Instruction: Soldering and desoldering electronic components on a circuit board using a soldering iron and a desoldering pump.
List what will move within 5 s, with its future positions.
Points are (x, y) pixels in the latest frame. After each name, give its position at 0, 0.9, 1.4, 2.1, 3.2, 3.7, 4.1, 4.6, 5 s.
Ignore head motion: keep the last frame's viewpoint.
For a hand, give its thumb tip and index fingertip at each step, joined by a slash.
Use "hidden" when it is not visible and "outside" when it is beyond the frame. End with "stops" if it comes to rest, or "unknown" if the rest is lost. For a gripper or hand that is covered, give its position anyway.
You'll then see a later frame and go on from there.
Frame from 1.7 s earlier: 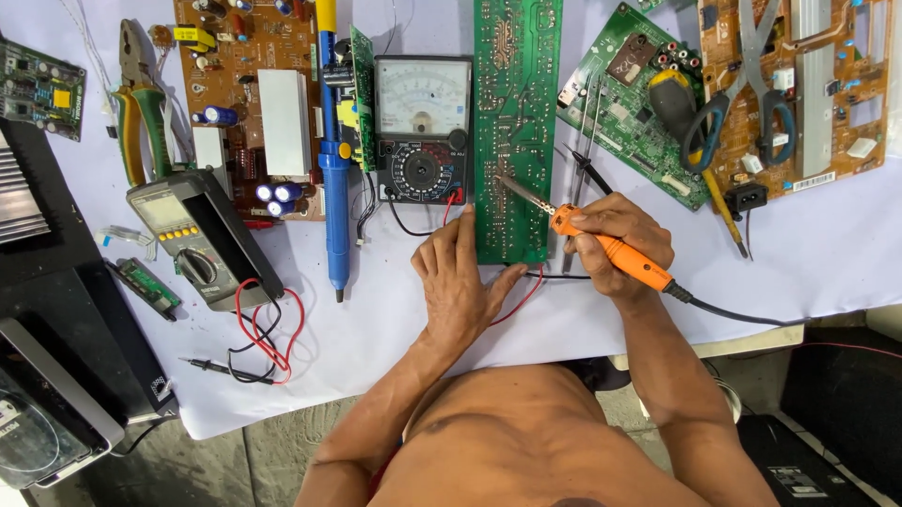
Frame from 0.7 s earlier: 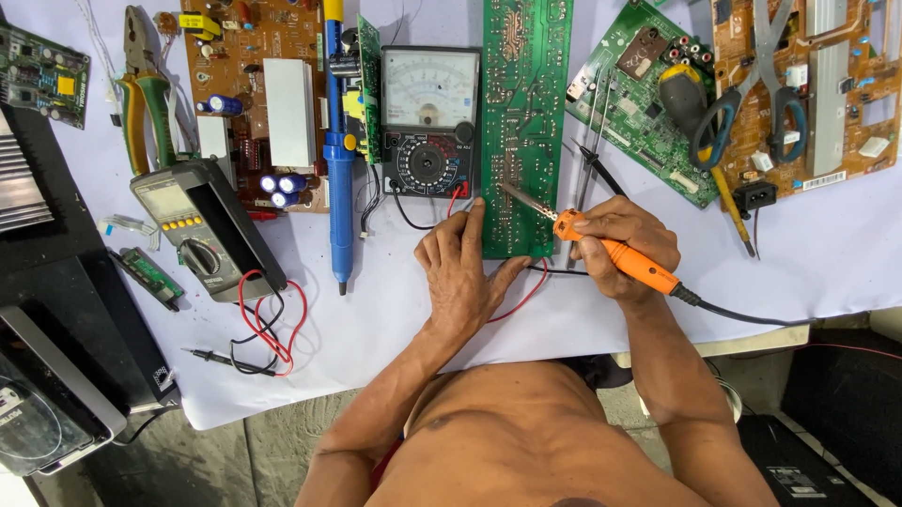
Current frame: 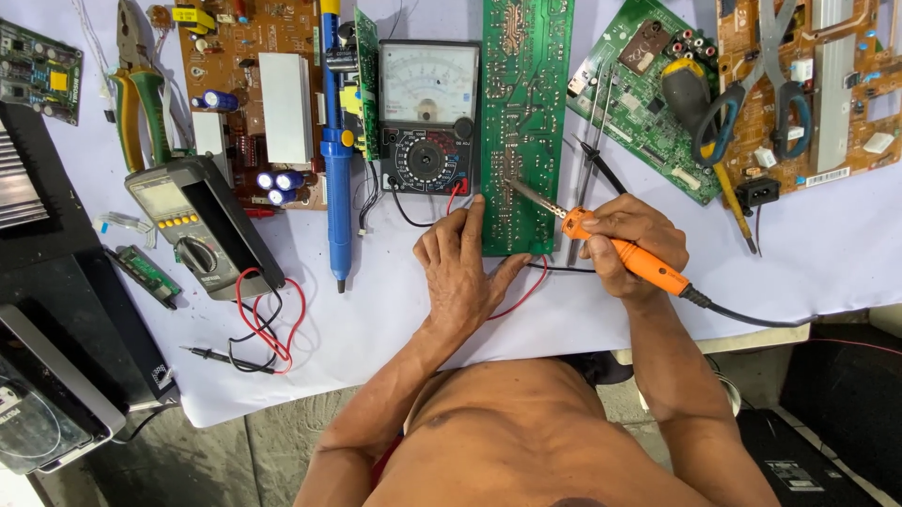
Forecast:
orange soldering iron: (616, 249) (628, 257) (617, 250) (607, 247) (610, 241) (595, 246) (594, 244) (600, 251) (608, 243)
red multimeter probe: hidden hidden hidden (454, 252) (461, 226) (452, 218) (464, 225) stops
left hand: (528, 255)/(479, 198) (528, 255)/(478, 199) (495, 251)/(473, 219) (448, 275)/(458, 245) (477, 216)/(469, 200) (469, 208)/(469, 195) (487, 209)/(482, 197) (489, 205)/(489, 192) (493, 204)/(491, 193)
right hand: (591, 230)/(589, 233) (607, 239)/(604, 241) (593, 236)/(592, 230) (579, 240)/(582, 231) (574, 227)/(580, 208) (557, 229)/(570, 213) (560, 228)/(574, 209) (562, 233)/(569, 216) (577, 222)/(585, 201)

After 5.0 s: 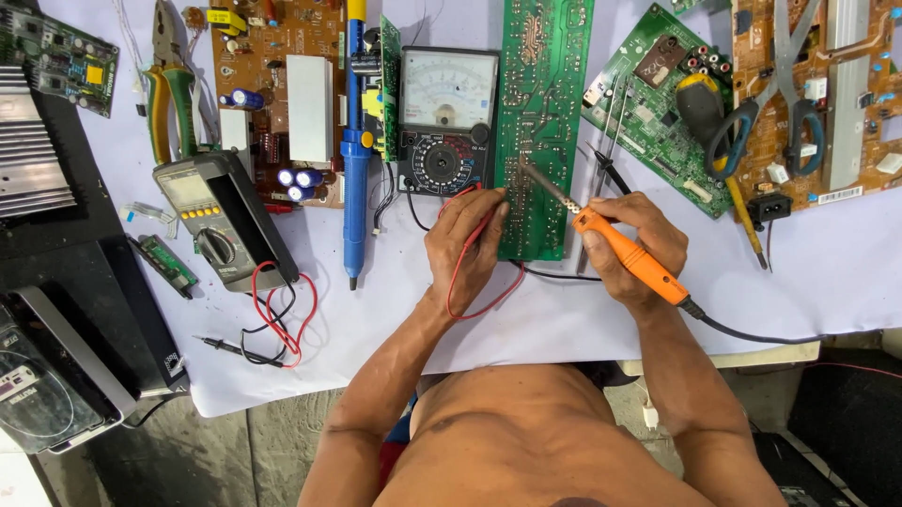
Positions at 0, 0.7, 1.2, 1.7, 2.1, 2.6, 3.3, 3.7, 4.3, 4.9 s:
red multimeter probe: (483, 223) (485, 222) (486, 224) (488, 224) (489, 219) (493, 216) (494, 214) (478, 274) (465, 458) (484, 476)
left hand: (506, 205)/(505, 194) (507, 203)/(508, 191) (507, 208)/(507, 197) (508, 210)/(507, 199) (506, 206)/(505, 193) (509, 199)/(508, 185) (510, 195)/(508, 183) (491, 261)/(492, 255) (457, 427)/(451, 427) (497, 438)/(452, 452)
right hand: (589, 226)/(597, 206) (579, 229)/(585, 209) (581, 229)/(588, 209) (579, 235)/(586, 217) (583, 227)/(590, 208) (576, 225)/(585, 208) (571, 222)/(578, 203) (583, 229)/(588, 210) (584, 231)/(589, 213) (588, 240)/(594, 223)

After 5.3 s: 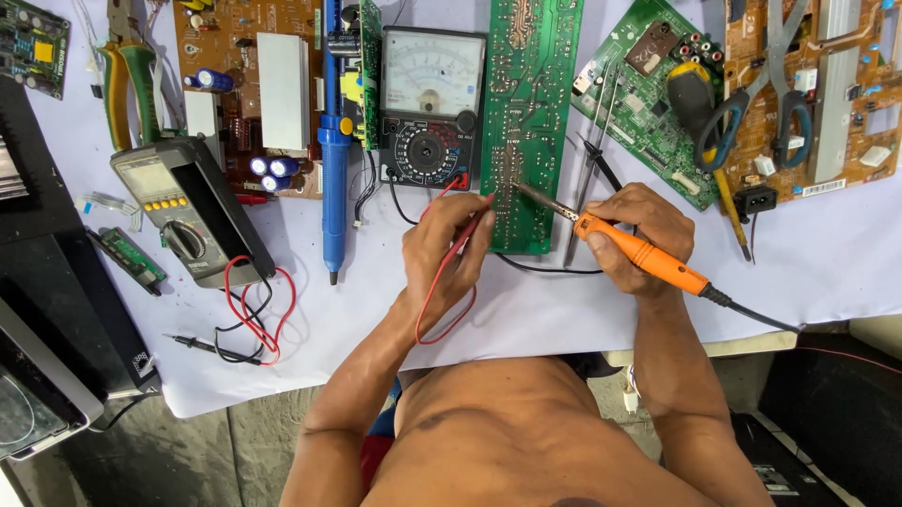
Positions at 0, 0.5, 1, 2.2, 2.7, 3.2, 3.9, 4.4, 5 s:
red multimeter probe: (471, 225) (479, 223) (476, 223) (487, 217) (490, 214) (490, 214) (485, 220) stops
long metal tweezers: (589, 162) (589, 162) (589, 162) (589, 162) (589, 162) (589, 162) (604, 177) (704, 223) (629, 260)
left hand: (489, 218)/(483, 204) (504, 209)/(504, 200) (498, 207)/(498, 198) (510, 200)/(510, 190) (513, 199)/(510, 190) (510, 206)/(505, 190) stops

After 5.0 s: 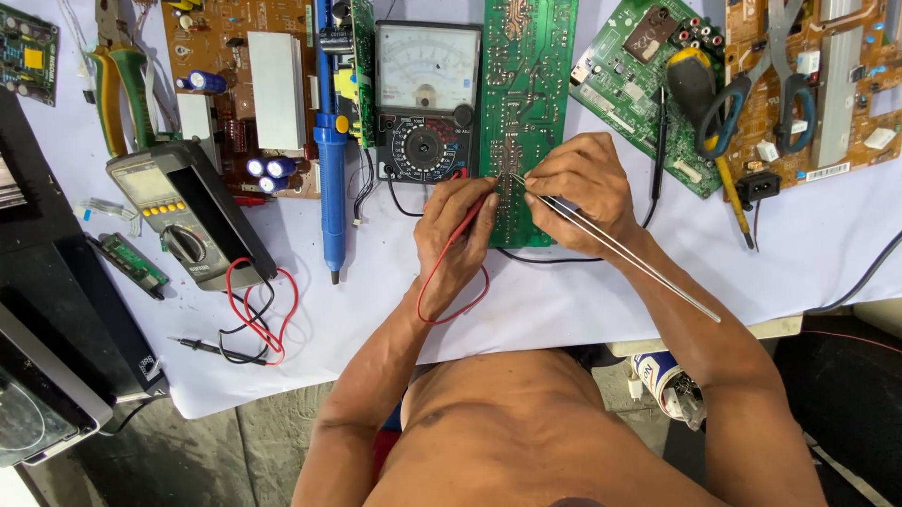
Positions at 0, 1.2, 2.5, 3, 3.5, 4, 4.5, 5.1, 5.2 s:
long metal tweezers: (620, 251) (630, 243) (617, 246) (621, 236) (608, 228) (606, 230) (625, 214) (612, 226) (601, 228)
left hand: (494, 198)/(492, 182) (486, 216)/(489, 208) (488, 210)/(492, 199) (493, 204)/(490, 187) (490, 190)/(486, 170) (494, 190)/(489, 172) (497, 185)/(492, 167) (496, 182)/(493, 160) (494, 179)/(491, 158)
right hand: (523, 185)/(527, 191) (521, 215)/(522, 219) (520, 205)/(521, 210) (526, 190)/(527, 187) (518, 182)/(518, 174) (514, 182)/(513, 172) (516, 180)/(523, 172) (513, 180)/(515, 173) (519, 173)/(521, 160)

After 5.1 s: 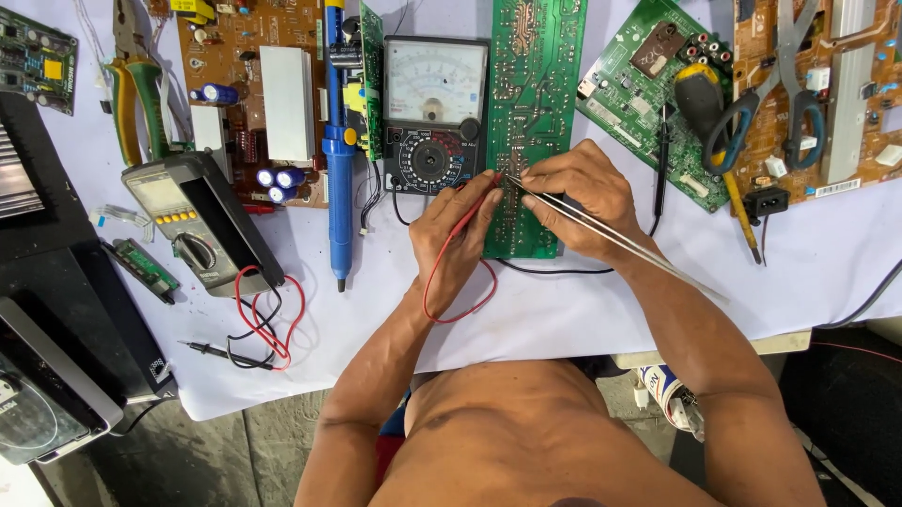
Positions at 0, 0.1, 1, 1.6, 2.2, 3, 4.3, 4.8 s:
long metal tweezers: (617, 241) (607, 242) (619, 235) (613, 245) (629, 237) (633, 242) (604, 240) (596, 240)
left hand: (502, 193)/(499, 172) (500, 191)/(497, 170) (505, 191)/(502, 171) (502, 188)/(500, 168) (501, 199)/(503, 185) (497, 202)/(502, 192) (494, 191)/(494, 176) (496, 192)/(496, 174)
right hand: (519, 192)/(521, 185) (525, 185)/(527, 172) (533, 181)/(534, 170) (523, 191)/(522, 183) (530, 192)/(527, 184) (527, 199)/(525, 196) (515, 189)/(513, 181) (518, 185)/(513, 176)

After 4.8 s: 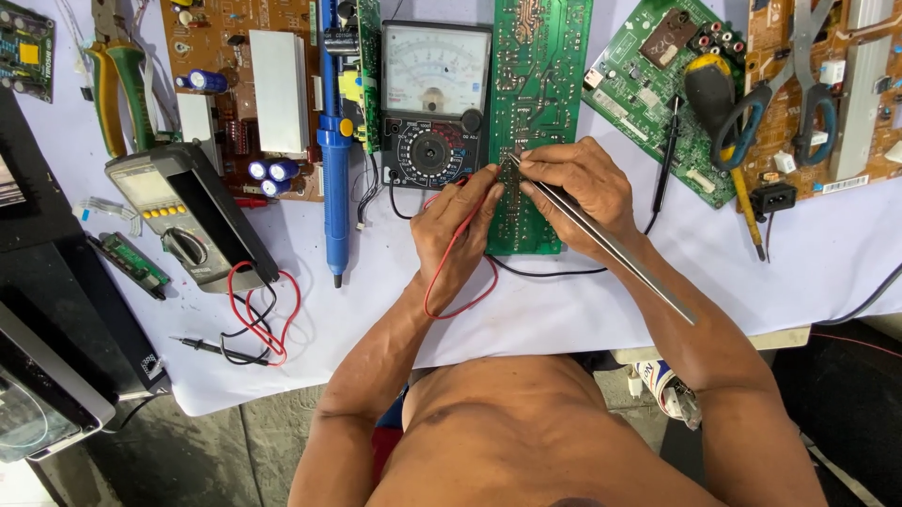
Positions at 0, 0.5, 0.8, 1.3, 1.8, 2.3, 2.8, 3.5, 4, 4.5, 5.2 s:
long metal tweezers: (603, 239) (610, 240) (616, 236) (611, 236) (623, 228) (653, 235) (658, 237) (668, 228) (654, 239) stops
left hand: (500, 188)/(500, 169) (500, 189)/(497, 170) (497, 188)/(497, 168) (501, 188)/(500, 166) (503, 182)/(503, 161) (511, 200)/(509, 183) (508, 200)/(508, 185) (507, 208)/(508, 201) (507, 205)/(509, 192) stops
right hand: (522, 181)/(517, 171) (518, 187)/(518, 179) (525, 181)/(525, 171) (533, 173)/(533, 162) (530, 176)/(532, 166) (540, 189)/(540, 185) (544, 194)/(544, 193) (541, 209)/(539, 207) (538, 203)/(536, 200) (537, 200)/(537, 197) (536, 206)/(534, 203)

